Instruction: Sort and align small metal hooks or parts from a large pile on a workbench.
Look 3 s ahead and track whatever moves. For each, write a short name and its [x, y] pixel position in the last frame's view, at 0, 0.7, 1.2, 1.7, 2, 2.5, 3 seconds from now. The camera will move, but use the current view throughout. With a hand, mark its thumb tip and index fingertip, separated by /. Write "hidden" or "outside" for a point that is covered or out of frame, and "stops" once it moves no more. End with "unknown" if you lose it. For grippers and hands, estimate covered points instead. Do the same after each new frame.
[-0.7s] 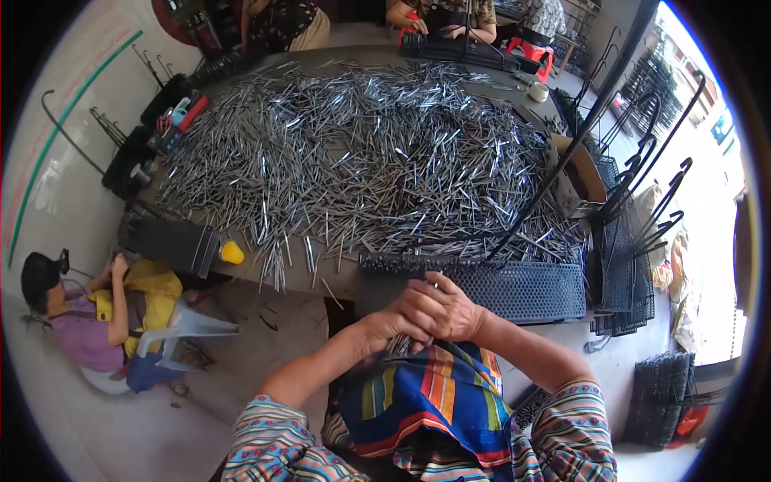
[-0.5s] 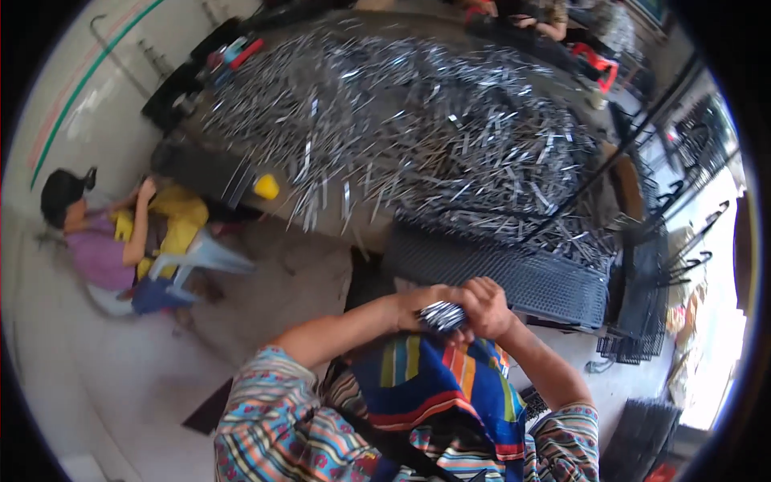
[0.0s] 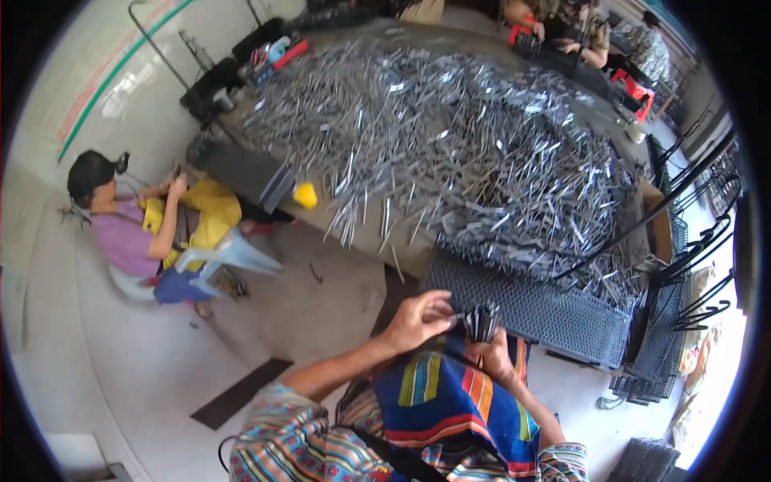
bundle of thin metal strips: [481, 323] [472, 327] [468, 325] [483, 317] [461, 321] [458, 308] [469, 339]
left hand: [444, 322]/[446, 295] [327, 186]/[303, 163] outside [459, 341]/[465, 321] [474, 337]/[484, 318] [471, 312]/[476, 308] [479, 344]/[482, 337]
right hand: [472, 351]/[473, 346] [463, 353]/[466, 348] [461, 353]/[463, 347] [469, 348]/[469, 343] [450, 360]/[452, 348] [481, 330]/[453, 330] [495, 323]/[481, 319]

